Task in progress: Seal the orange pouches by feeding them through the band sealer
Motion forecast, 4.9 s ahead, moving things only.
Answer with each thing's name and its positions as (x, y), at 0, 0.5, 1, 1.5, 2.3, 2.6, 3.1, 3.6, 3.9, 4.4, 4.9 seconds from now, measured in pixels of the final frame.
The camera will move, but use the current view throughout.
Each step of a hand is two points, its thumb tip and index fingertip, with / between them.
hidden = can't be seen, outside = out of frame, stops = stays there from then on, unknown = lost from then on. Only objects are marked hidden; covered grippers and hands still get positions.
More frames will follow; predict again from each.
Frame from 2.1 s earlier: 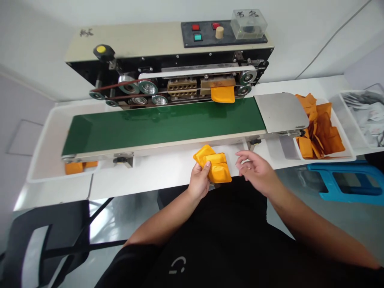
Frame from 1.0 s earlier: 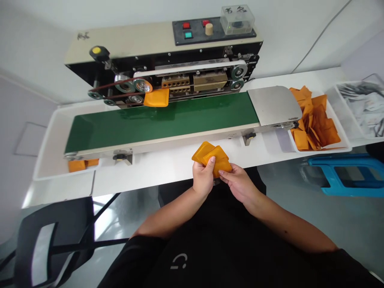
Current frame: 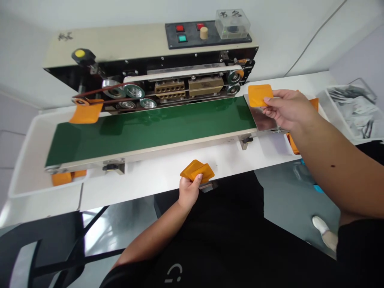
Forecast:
orange pouch: (260, 95) (237, 89) (79, 122) (79, 122) (79, 122) (79, 122) (79, 122) (79, 122) (79, 122) hidden hidden
orange pouch: hidden hidden hidden (219, 165) (221, 165) (226, 164) (241, 159) (261, 92) (247, 91) (224, 96) (224, 96)
orange pouch: hidden hidden hidden hidden hidden hidden hidden hidden hidden (214, 171) (223, 167)
orange pouch: (194, 170) (194, 170) (197, 165) (203, 158) (205, 158) (205, 162) (204, 163) (201, 163) (199, 163) (199, 163) (207, 159)
left hand: (201, 173)/(199, 169) (200, 172)/(200, 169) (203, 169)/(203, 165) (211, 162)/(210, 158) (215, 164)/(212, 159) (215, 164)/(214, 157) (212, 166)/(211, 161) (209, 165)/(208, 161) (207, 164)/(206, 161) (207, 164)/(206, 162) (217, 161)/(215, 158)
right hand: (262, 101)/(261, 97) (242, 93)/(241, 90) (234, 154)/(234, 145) (222, 167)/(223, 163) (227, 163)/(230, 163) (231, 161)/(233, 159) (244, 160)/(241, 148) (263, 100)/(263, 88) (250, 97)/(251, 87) (249, 103)/(256, 91) (220, 170)/(222, 161)

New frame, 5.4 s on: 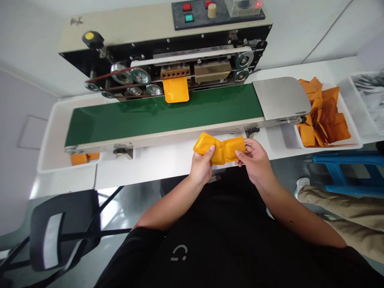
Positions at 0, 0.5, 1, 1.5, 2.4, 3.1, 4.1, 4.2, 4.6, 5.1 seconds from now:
orange pouch: (233, 149) (254, 131) (274, 86) (255, 75) (106, 95) stops
orange pouch: hidden hidden hidden hidden (215, 156) (239, 145) (264, 72) (259, 71) (235, 78) (208, 82)
orange pouch: (206, 146) (201, 151) (198, 152) (197, 152) (204, 149) (203, 145) (202, 152) (202, 152) (202, 152) (209, 149)
left hand: (214, 146)/(212, 144) (208, 150)/(206, 149) (203, 151)/(202, 149) (201, 151)/(201, 149) (207, 148)/(208, 147) (207, 146)/(207, 144) (205, 152)/(208, 154) (205, 152)/(207, 153) (204, 152)/(207, 153) (209, 152)/(207, 151)
right hand: (234, 150)/(238, 143) (258, 136)/(259, 130) (281, 91)/(288, 86) (262, 78)/(267, 72) (218, 160)/(221, 152) (238, 148)/(241, 146) (270, 80)/(270, 74) (265, 79)/(265, 73) (250, 79)/(248, 76) (230, 151)/(229, 148)

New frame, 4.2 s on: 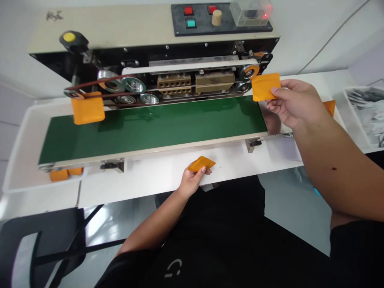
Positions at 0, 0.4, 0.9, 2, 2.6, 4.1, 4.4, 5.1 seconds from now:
orange pouch: (266, 86) (240, 92) (211, 94) (211, 94) (211, 94) hidden hidden hidden
orange pouch: (201, 165) (202, 165) (209, 161) (246, 160) (275, 91) (31, 142) stops
left hand: (205, 167)/(207, 167) (205, 167)/(206, 167) (210, 167)/(206, 164) (226, 177)/(235, 172) (209, 171)/(212, 168) (215, 174)/(218, 172) (220, 178)/(227, 177) (234, 177)/(241, 176)
right hand: (270, 92)/(270, 87) (254, 92)/(253, 89) (233, 169)/(231, 165) (260, 168)/(260, 161) (271, 97)/(274, 90) (317, 137)/(341, 132) (319, 130)/(337, 125) (365, 122)/(373, 113)

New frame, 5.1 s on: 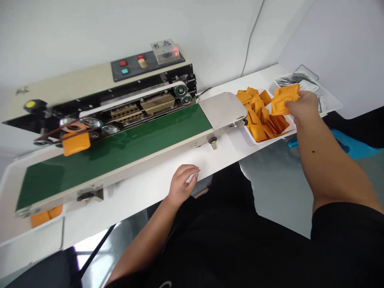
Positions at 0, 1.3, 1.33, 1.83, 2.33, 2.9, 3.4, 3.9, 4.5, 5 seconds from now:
orange pouch: hidden (193, 164) (192, 166) (203, 109) (191, 101) (166, 111) stops
orange pouch: hidden hidden hidden hidden hidden hidden (170, 171) (175, 170) (192, 103) (176, 106)
orange pouch: (284, 100) (179, 159) (178, 159) (174, 176) (169, 178) (171, 177) (175, 163) (170, 160) (166, 169) (163, 171)
left hand: (196, 174)/(201, 171) (175, 161)/(176, 158) (174, 162)/(176, 158) (169, 175)/(169, 173) (164, 177)/(164, 174) (164, 176)/(166, 173) (174, 163)/(174, 161) (168, 162)/(169, 160) (163, 172)/(163, 169) (160, 172)/(161, 171)
right hand: (285, 102)/(288, 94) (196, 167)/(199, 162) (195, 167)/(199, 163) (212, 110)/(213, 107) (201, 102)/(199, 99) (195, 116)/(206, 123) (188, 174)/(192, 166) (193, 169)/(197, 166) (209, 102)/(212, 98) (190, 102)/(192, 101)

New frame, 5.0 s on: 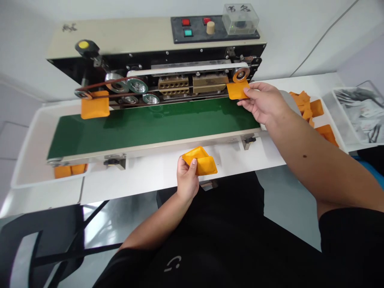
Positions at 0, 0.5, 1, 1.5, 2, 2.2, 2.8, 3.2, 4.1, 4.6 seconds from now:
orange pouch: (238, 90) (117, 104) (117, 104) (117, 104) (117, 104) (117, 104) (117, 104) (117, 104) hidden hidden
orange pouch: (206, 166) (214, 160) (230, 157) (271, 118) (255, 90) (244, 90) (212, 96) stops
orange pouch: hidden hidden hidden hidden hidden hidden hidden (221, 162) (261, 136) (267, 92)
orange pouch: (196, 158) (202, 150) (207, 147) (207, 164) (203, 164) (201, 164) (203, 161) (214, 154) (210, 160) (209, 160)
left hand: (195, 159)/(191, 157) (202, 152)/(197, 149) (207, 148)/(200, 145) (208, 163)/(201, 161) (203, 162)/(197, 161) (201, 162)/(196, 161) (202, 158)/(198, 156) (215, 153)/(210, 150) (210, 161)/(206, 158) (209, 160)/(206, 159)
right hand: (243, 89)/(247, 88) (218, 166)/(220, 156) (231, 157)/(234, 152) (268, 121)/(272, 114) (259, 93)/(261, 91) (244, 89)/(250, 92) (230, 146)/(232, 142) (223, 164)/(224, 160) (262, 134)/(265, 131) (272, 96)/(280, 91)

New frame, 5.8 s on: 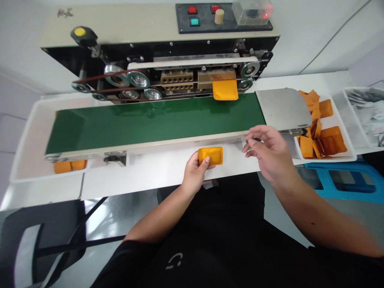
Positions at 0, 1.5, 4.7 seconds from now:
orange pouch: (211, 156) (254, 83) (69, 112)
left hand: (210, 156)/(208, 154) (216, 164)/(215, 158) (213, 165)/(212, 163)
right hand: (246, 139)/(250, 132) (253, 88)/(262, 88) (324, 122)/(329, 121)

